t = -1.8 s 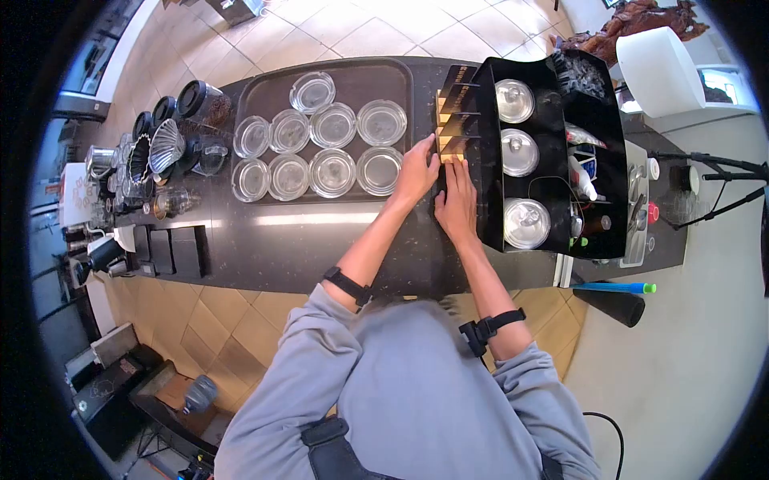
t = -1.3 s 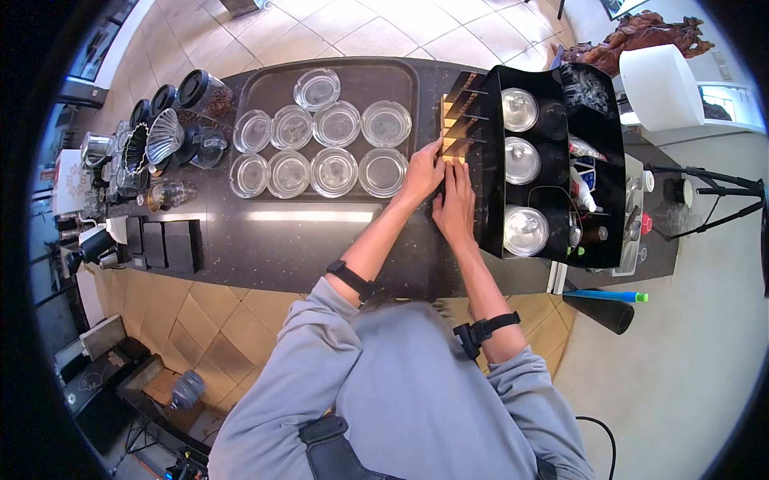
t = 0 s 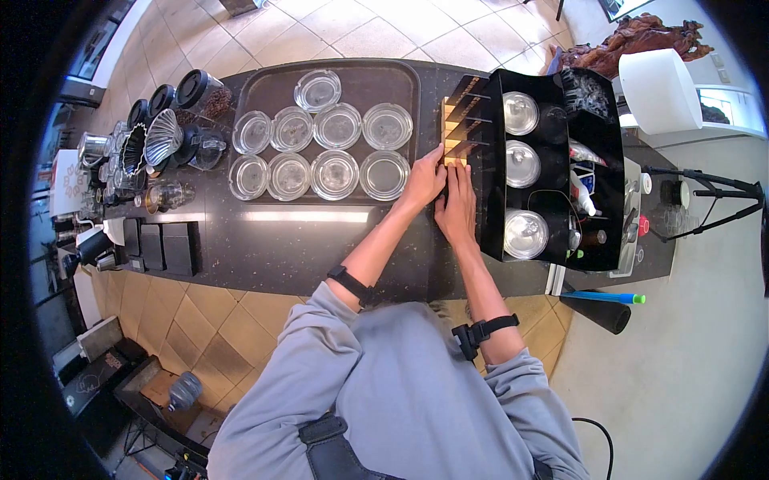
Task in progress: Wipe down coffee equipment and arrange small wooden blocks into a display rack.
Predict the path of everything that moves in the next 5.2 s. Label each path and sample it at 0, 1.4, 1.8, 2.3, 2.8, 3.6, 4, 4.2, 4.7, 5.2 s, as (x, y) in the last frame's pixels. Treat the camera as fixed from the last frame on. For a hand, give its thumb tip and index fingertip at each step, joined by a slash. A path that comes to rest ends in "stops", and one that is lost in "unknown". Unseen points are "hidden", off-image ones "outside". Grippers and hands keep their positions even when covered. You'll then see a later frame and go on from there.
left hand: (442, 163)/(441, 141) (315, 353)/(312, 344) (341, 411)/(342, 410) (291, 412)/(289, 408) (241, 415)/(243, 411) (199, 396)/(202, 394) (143, 364)/(145, 363) (119, 346)/(121, 344) (77, 297)/(78, 295) (53, 244)/(51, 240)
right hand: (445, 198)/(453, 164) (397, 314)/(389, 313) (375, 325)/(373, 320) (295, 330)/(295, 327) (269, 313)/(272, 317) (153, 326)/(157, 324) (120, 314)/(124, 312) (114, 305)/(118, 303) (71, 277)/(72, 274) (52, 241)/(49, 236)

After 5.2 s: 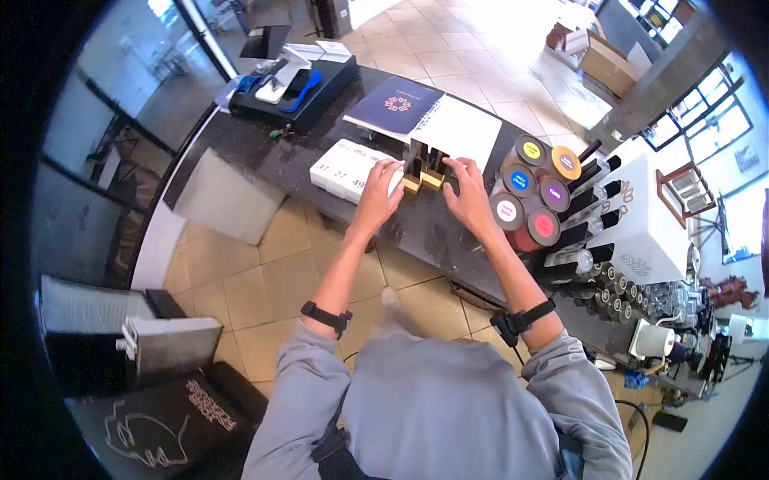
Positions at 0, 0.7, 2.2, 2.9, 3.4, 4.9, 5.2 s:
black sign on wooden block: (412, 176) (415, 189) (531, 459) (593, 456) (622, 455) (685, 412) (694, 399)
black sign on wooden block: (433, 174) (439, 193) (525, 470) (583, 466) (616, 464) (684, 417) (693, 405)
left hand: (401, 184)/(399, 162) (411, 167)/(411, 163) (545, 474)/(548, 474) (608, 467)/(609, 465) (634, 463)/(634, 462) (694, 414)/(695, 413) (702, 401)/(703, 400)
right hand: (448, 186)/(449, 162) (450, 179)/(455, 178) outside (596, 475)/(596, 474) (627, 471)/(627, 469) (692, 419)/(692, 417) (700, 406)/(701, 404)

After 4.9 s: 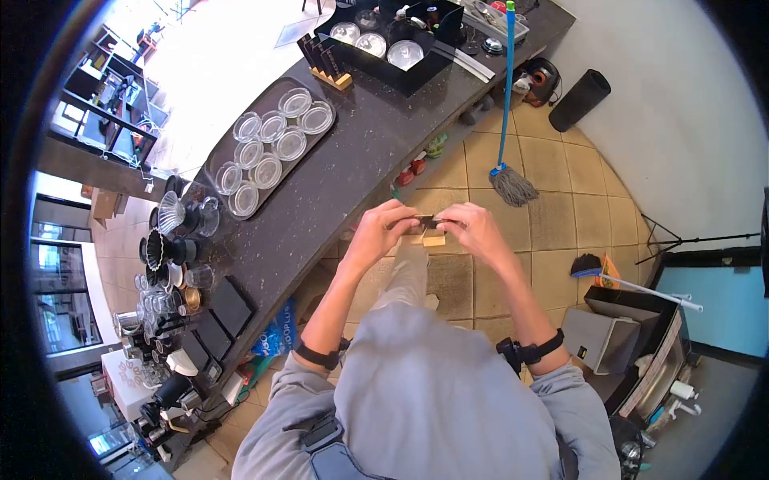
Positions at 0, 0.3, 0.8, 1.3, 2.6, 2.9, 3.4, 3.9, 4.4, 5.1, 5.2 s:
black sign on wooden block: (415, 232) (411, 151) (372, 98) (349, 75) (353, 87) (352, 86) stops
black sign on wooden block: (434, 234) (436, 150) (390, 93) (369, 85) (363, 90) stops
left hand: (415, 224)/(416, 213) (414, 142)/(416, 134) (368, 86)/(368, 81) (345, 64)/(342, 61) (358, 107)/(345, 93) (359, 106)/(347, 95) (358, 103)/(344, 90) (357, 104)/(344, 91) (358, 104)/(344, 91) (362, 111)/(350, 95) (363, 111)/(352, 95)
right hand: (440, 227)/(440, 220) (442, 143)/(441, 137) (400, 83)/(399, 80) (378, 79)/(373, 77) (378, 109)/(364, 91) unknown

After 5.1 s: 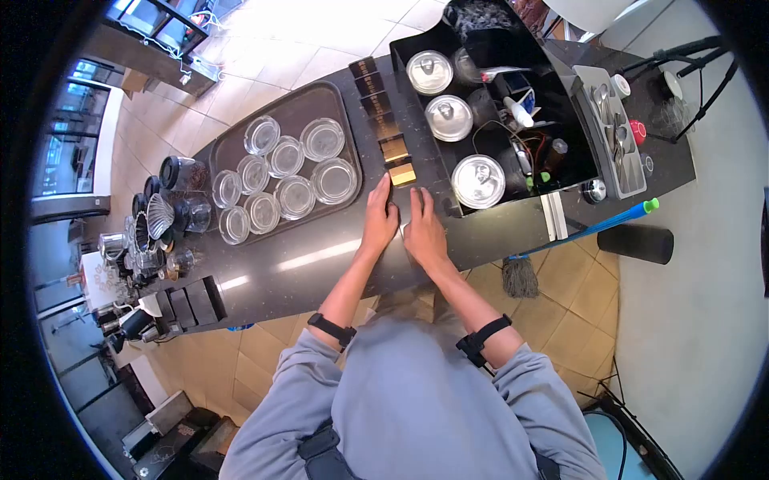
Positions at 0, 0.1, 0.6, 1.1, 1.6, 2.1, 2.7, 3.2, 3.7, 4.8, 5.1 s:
left hand: (391, 206)/(388, 175) (391, 208)/(390, 178) (390, 255)/(390, 234) (335, 352)/(336, 343) (302, 410)/(304, 406) (312, 429)/(315, 426) (260, 424)/(262, 423) (202, 418)/(203, 415) (207, 417)/(207, 417) (104, 340)/(103, 337) (99, 325)/(96, 321)
right hand: (412, 225)/(417, 191) (416, 229)/(417, 197) (435, 249)/(422, 225) (377, 293)/(371, 281) (286, 347)/(288, 341) (237, 363)/(241, 360) (205, 350)/(207, 348) (182, 367)/(185, 366) (158, 367)/(160, 365) (118, 347)/(120, 345) (110, 342)/(111, 340)

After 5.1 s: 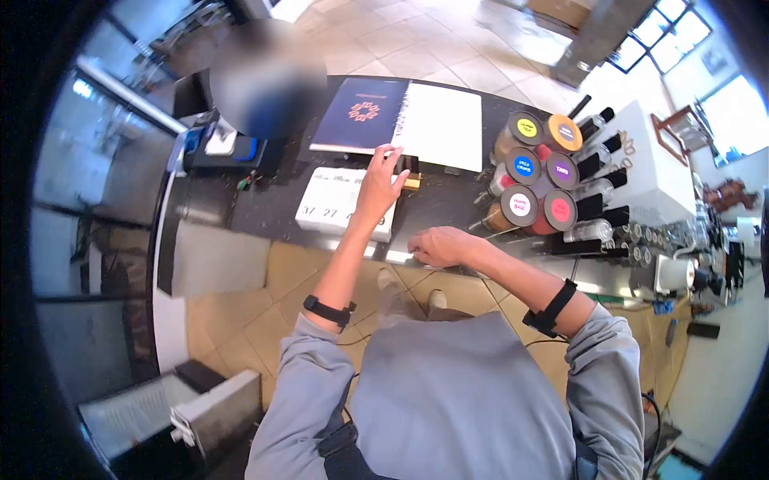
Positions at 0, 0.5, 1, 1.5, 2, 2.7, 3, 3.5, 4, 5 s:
black sign on wooden block: (411, 176) (416, 179) (451, 256) (511, 390) (548, 409) (623, 408) (643, 409) (671, 392) (697, 368) (719, 310)
left hand: (407, 172)/(401, 151) (411, 164)/(413, 161) (455, 245)/(459, 241) (525, 401)/(530, 399) (566, 431)/(570, 427) (637, 416)/(638, 415) (654, 416)/(655, 416) (680, 397)/(680, 396) (702, 368)/(702, 367) (721, 313)/(721, 311)
right hand: (419, 255)/(416, 250) (436, 241)/(439, 231) (465, 309)/(468, 304) (512, 414)/(527, 406) (552, 416)/(551, 411) (629, 413)/(627, 410) (649, 415)/(647, 412) (675, 397)/(674, 393) (701, 373)/(701, 370) (717, 327)/(719, 320)

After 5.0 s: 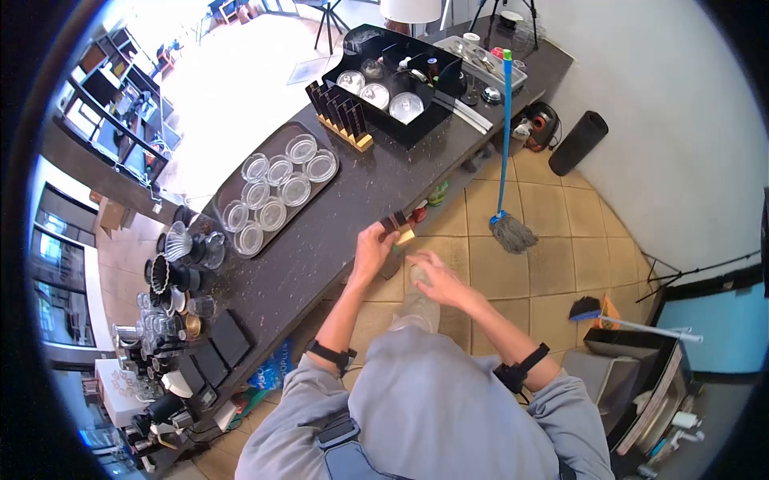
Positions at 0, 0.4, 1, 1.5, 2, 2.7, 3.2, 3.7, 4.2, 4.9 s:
black sign on wooden block: (362, 137) (362, 137) (362, 137) (362, 137) (362, 137) (362, 137) (362, 137) (370, 142) (374, 141) (378, 143)
black sign on wooden block: (400, 229) (385, 154) (385, 151) (383, 154) (382, 166) (385, 161) stops
left hand: (398, 238)/(394, 233) (382, 156)/(376, 159) (387, 154)/(378, 147) (386, 159)/(376, 149) (389, 164)/(386, 164) (378, 163)/(375, 153) (341, 110)/(337, 104) (345, 123)/(340, 117) (352, 124)/(344, 110) (350, 113)/(345, 114)
right hand: (416, 284)/(410, 257) (401, 201)/(390, 179) (390, 169)/(390, 150) (387, 165)/(390, 153) (391, 167)/(390, 156) (402, 179)/(390, 162) (363, 97)/(359, 88) (363, 118)/(365, 115) (363, 121)/(363, 116) (370, 102)/(371, 116)

